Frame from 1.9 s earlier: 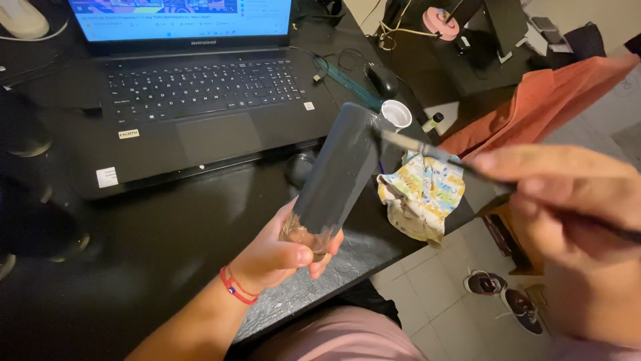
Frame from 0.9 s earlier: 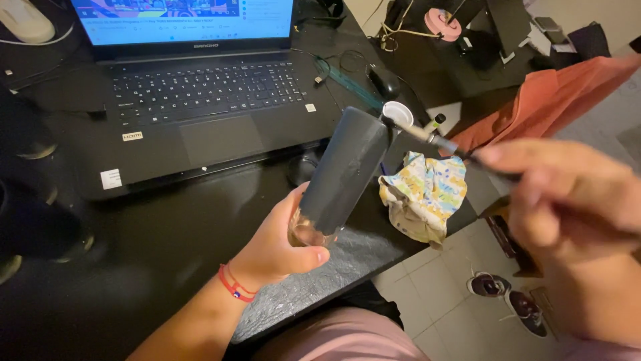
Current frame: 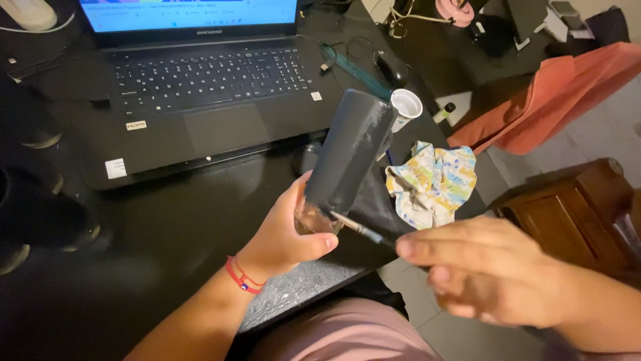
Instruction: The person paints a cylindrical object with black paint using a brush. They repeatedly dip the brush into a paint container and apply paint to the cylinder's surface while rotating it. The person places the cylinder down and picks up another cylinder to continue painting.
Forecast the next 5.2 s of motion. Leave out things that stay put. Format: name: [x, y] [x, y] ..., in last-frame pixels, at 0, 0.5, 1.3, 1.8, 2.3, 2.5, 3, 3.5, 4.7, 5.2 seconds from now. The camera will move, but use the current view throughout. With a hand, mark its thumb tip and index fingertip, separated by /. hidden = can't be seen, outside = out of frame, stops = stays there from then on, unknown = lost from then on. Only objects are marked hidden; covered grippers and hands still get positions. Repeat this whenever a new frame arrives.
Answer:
black-painted tall glass: [345, 162] [338, 158] [341, 171] [341, 175] [345, 186] [345, 181] [348, 183] [351, 183] [350, 168] [309, 137]
black-handled paintbrush: [431, 265] [484, 220] [480, 260] [538, 172] [545, 172] [558, 172] [554, 186] [553, 189] [482, 239] [503, 202]
left hand: [332, 239]/[335, 179] [322, 235]/[342, 193] [310, 246]/[348, 214] [310, 252]/[354, 214] [309, 264]/[354, 227] [305, 258]/[354, 218] [319, 259]/[354, 212] [331, 258]/[354, 205] [338, 245]/[341, 184] [302, 222]/[306, 173]
right hand: [453, 256]/[421, 239] [502, 227]/[473, 211] [512, 245]/[466, 245] [556, 182]/[567, 182] [610, 157]/[621, 166] [621, 196]/[607, 183] [590, 176]/[620, 188] [586, 177]/[570, 183] [511, 252]/[485, 217] unknown

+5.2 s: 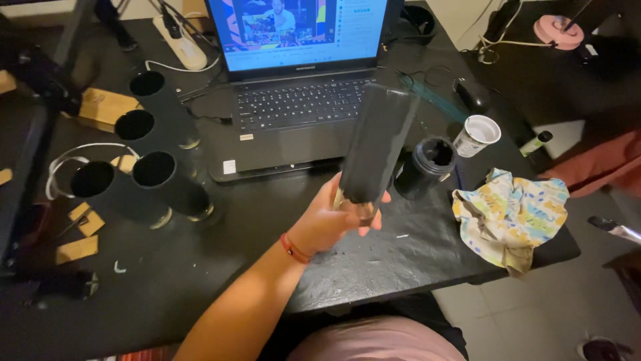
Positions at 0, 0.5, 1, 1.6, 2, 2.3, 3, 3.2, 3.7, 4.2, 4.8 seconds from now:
black-painted tall glass: [376, 152] [383, 147] [370, 171] [384, 189] [389, 185] [392, 184] [391, 182] [387, 175] [386, 172] [387, 170] [394, 173]
black-handled paintbrush: [602, 245] [630, 234] [572, 163] [486, 164] [480, 161] [500, 150] [580, 173] [538, 189] [490, 183] [521, 231] [564, 216]
left hand: [361, 225]/[370, 184] [353, 196]/[387, 191] [369, 240]/[385, 210] [377, 260]/[384, 248] [381, 260]/[388, 238] [386, 257]/[392, 234] [381, 241]/[407, 229] [373, 235]/[406, 222] [370, 235]/[406, 221] [375, 238]/[403, 218] [375, 247]/[407, 223]

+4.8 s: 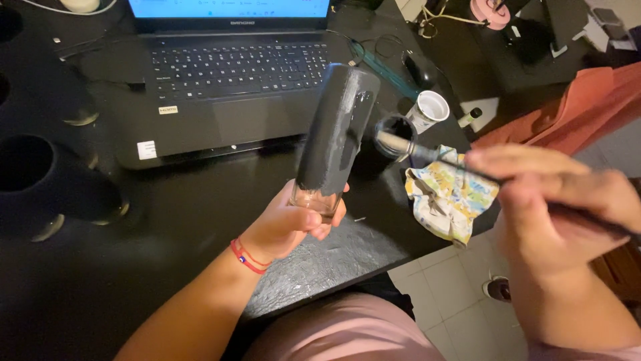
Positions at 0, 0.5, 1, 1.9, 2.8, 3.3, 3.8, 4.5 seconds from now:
black-painted tall glass: [335, 141] [339, 142] [341, 145] [343, 150] [342, 154] [339, 149] [337, 146] [350, 154]
black-handled paintbrush: [501, 182] [490, 163] [484, 176] [479, 207] [490, 216] [462, 260] [469, 229] [481, 246]
left hand: [318, 222]/[349, 195] [320, 224]/[345, 201] [319, 227]/[351, 202] [312, 226]/[353, 208] [295, 226]/[344, 222] [288, 218]/[338, 221] [293, 218]/[337, 222] [308, 224]/[350, 222]
right hand: [504, 187]/[528, 195] [498, 166]/[504, 177] [489, 183]/[505, 190] [483, 211]/[511, 224] [496, 231]/[487, 214] [472, 261]/[506, 261] [474, 253]/[475, 220] [481, 256]/[516, 232]

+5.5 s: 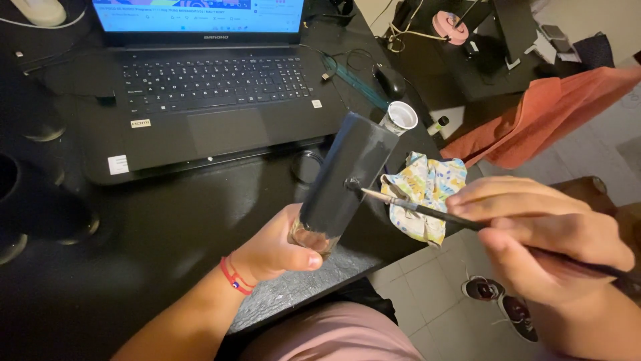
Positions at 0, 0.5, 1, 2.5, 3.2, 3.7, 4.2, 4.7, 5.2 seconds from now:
black-painted tall glass: [343, 183] [339, 179] [338, 185] [342, 194] [333, 192] [330, 187] [330, 187] [342, 198] [346, 201]
black-handled paintbrush: [486, 228] [485, 244] [501, 220] [524, 223] [490, 237] [465, 269] [483, 244] [516, 226] [546, 221]
left hand: [319, 259]/[348, 223] [314, 254]/[341, 222] [311, 264]/[333, 234] [303, 261]/[340, 255] [278, 258]/[327, 262] [273, 256]/[321, 258] [277, 259]/[323, 258] [308, 262]/[323, 262] [306, 268]/[328, 266]
right hand: [496, 229]/[508, 227] [518, 258]/[520, 250] [547, 212]/[511, 216] [557, 215]/[569, 233] [513, 237]/[551, 256] [492, 257]/[501, 263] [505, 242]/[521, 240] [553, 227]/[573, 252] [588, 243]/[589, 239]

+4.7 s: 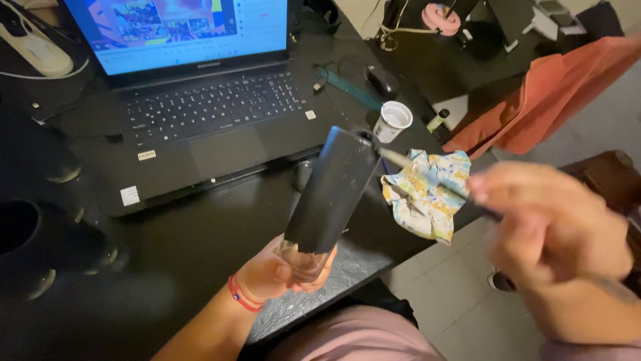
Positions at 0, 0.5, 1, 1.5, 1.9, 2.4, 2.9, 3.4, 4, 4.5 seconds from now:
black-painted tall glass: [329, 204] [332, 206] [331, 204] [327, 197] [326, 190] [322, 179] [325, 180] [328, 178] [328, 169] [331, 167]
black-handled paintbrush: [496, 215] [523, 206] [510, 208] [483, 230] [463, 228] [462, 160] [456, 176] [429, 206] [411, 243] [409, 234]
left hand: [296, 269]/[317, 268] [295, 275]/[323, 271] [286, 280]/[331, 266] [300, 271]/[336, 239] [307, 264]/[339, 222] [307, 257]/[327, 232] [320, 256]/[332, 217] [323, 246]/[314, 228] [326, 237]/[300, 222] [326, 230]/[295, 218]
right hand: [530, 212]/[554, 235] [569, 225]/[565, 221] [547, 208]/[519, 212] [515, 239]/[481, 238] [498, 229]/[497, 229] [488, 152]/[482, 174] [472, 165]/[473, 186] [433, 184]/[462, 227] [405, 223]/[427, 250] [401, 215]/[420, 244]

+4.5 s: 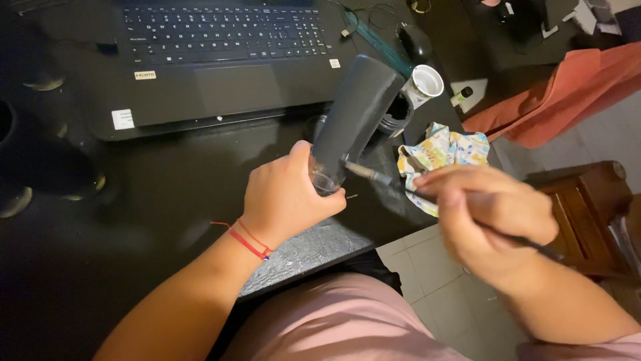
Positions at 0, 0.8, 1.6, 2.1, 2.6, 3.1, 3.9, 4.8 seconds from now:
black-painted tall glass: [355, 124] [333, 86] [330, 106] [332, 116] [340, 122] [337, 127] [338, 136] [338, 145]
black-handled paintbrush: [451, 208] [512, 199] [484, 189] [470, 169] [446, 245] [497, 205] [465, 211] [519, 206]
left hand: [339, 192]/[306, 175] [322, 167]/[335, 153] [313, 188]/[342, 180] [299, 197]/[333, 198] [306, 199]/[333, 201] [289, 204]/[328, 209] [293, 214]/[329, 219] [286, 222]/[328, 227]
right hand: [447, 185]/[459, 220] [587, 214]/[551, 216] [487, 200]/[499, 193] [464, 195]/[482, 184] [443, 236]/[424, 204] [478, 203]/[502, 183] [483, 200]/[469, 180] [514, 214]/[540, 208]

